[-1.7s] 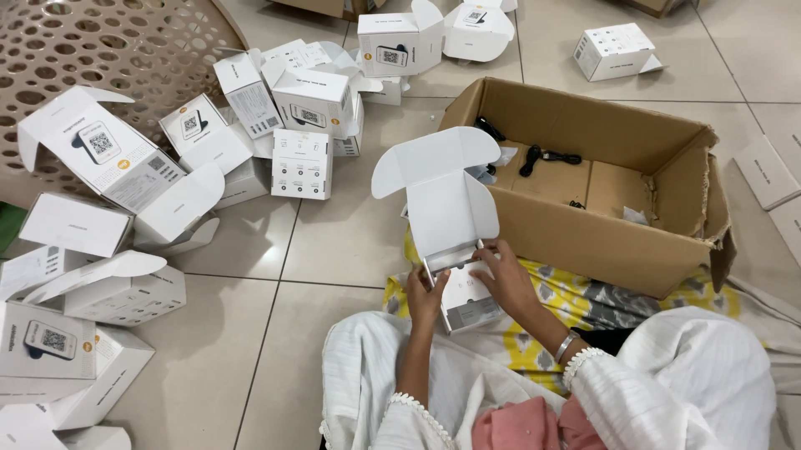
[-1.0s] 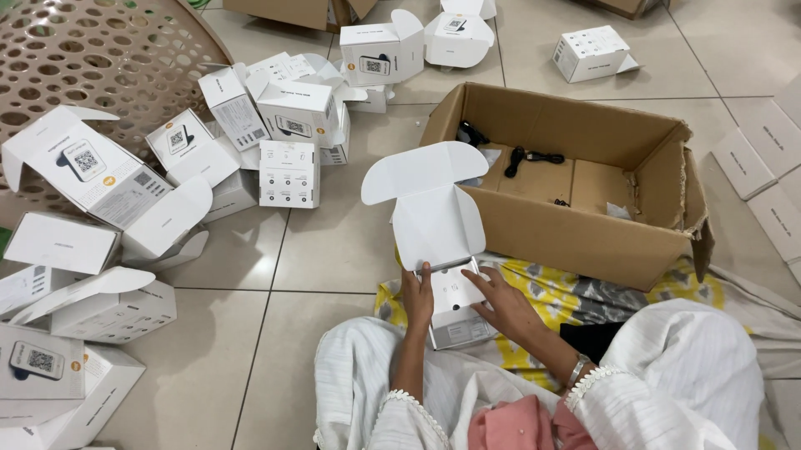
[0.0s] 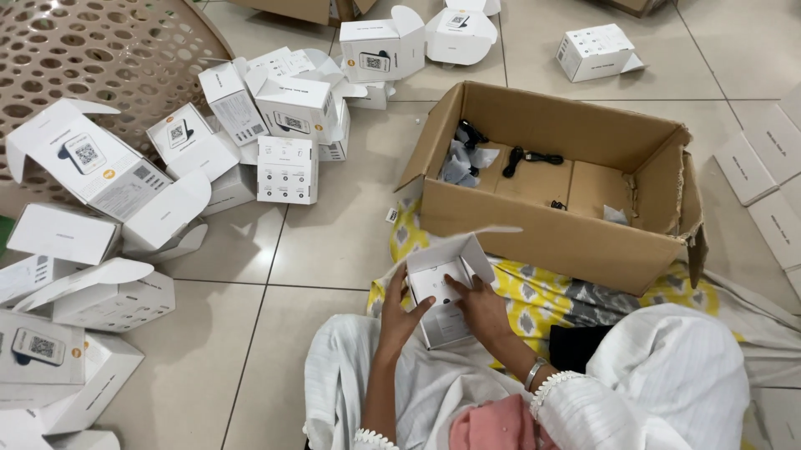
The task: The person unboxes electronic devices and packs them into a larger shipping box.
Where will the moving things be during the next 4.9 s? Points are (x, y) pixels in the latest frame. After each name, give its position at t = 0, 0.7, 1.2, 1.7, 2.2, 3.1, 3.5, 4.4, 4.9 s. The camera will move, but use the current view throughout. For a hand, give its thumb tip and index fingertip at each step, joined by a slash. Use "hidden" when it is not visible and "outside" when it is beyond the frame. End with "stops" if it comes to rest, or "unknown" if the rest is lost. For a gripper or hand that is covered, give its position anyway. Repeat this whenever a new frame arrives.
white product box with QR code picture: (444, 295) (452, 308) (456, 304) (452, 316) (468, 312) (474, 295) (472, 298) (475, 292) (511, 285)
left hand: (431, 297)/(405, 259) (387, 293)/(401, 273) (419, 295)/(416, 284) (434, 325)/(409, 298) (447, 301)/(432, 302) (434, 263)/(440, 256) (433, 261)/(448, 258) (457, 280)/(453, 260) (496, 275)/(475, 256)
right hand: (461, 306)/(448, 278) (501, 305)/(497, 301) (530, 286)/(512, 281) (487, 322)/(491, 299) (503, 298)/(494, 292) (512, 253)/(487, 252) (513, 260)/(489, 256) (509, 296)/(497, 270) (550, 292)/(556, 260)

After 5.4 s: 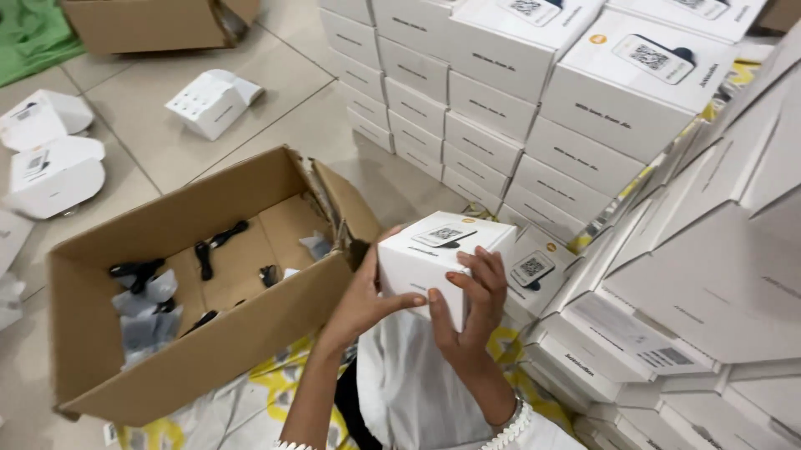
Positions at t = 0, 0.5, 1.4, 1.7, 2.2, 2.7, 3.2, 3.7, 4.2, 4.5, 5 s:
white product box with QR code picture: (444, 262) (533, 240) hidden hidden hidden hidden hidden hidden hidden hidden hidden
left hand: (424, 301)/(397, 230) (489, 269)/(493, 222) (201, 411)/(167, 384) outside outside outside outside outside outside outside outside
right hand: (434, 289)/(453, 276) (495, 282)/(488, 262) (200, 443)/(172, 435) outside outside/(143, 434) outside/(139, 447) outside/(156, 446) outside outside/(220, 434) (212, 391)/(253, 394) (278, 411)/(284, 392)

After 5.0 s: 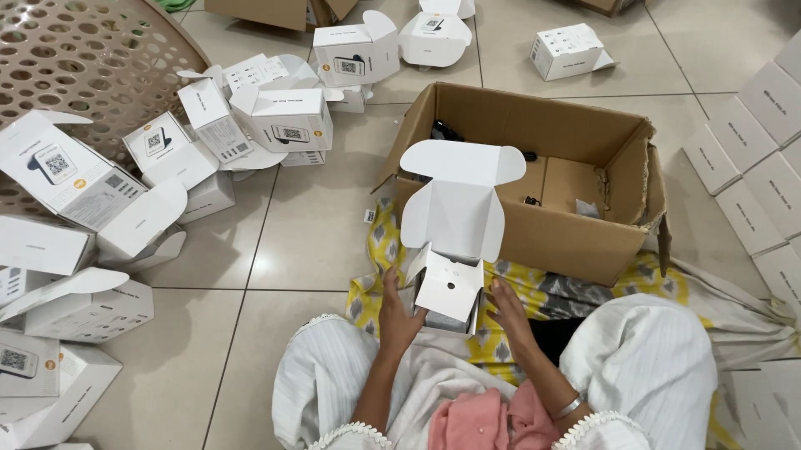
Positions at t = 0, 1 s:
left hand: (427, 299)/(395, 269) (418, 292)/(412, 267)
right hand: (498, 285)/(495, 279) (489, 281)/(480, 263)

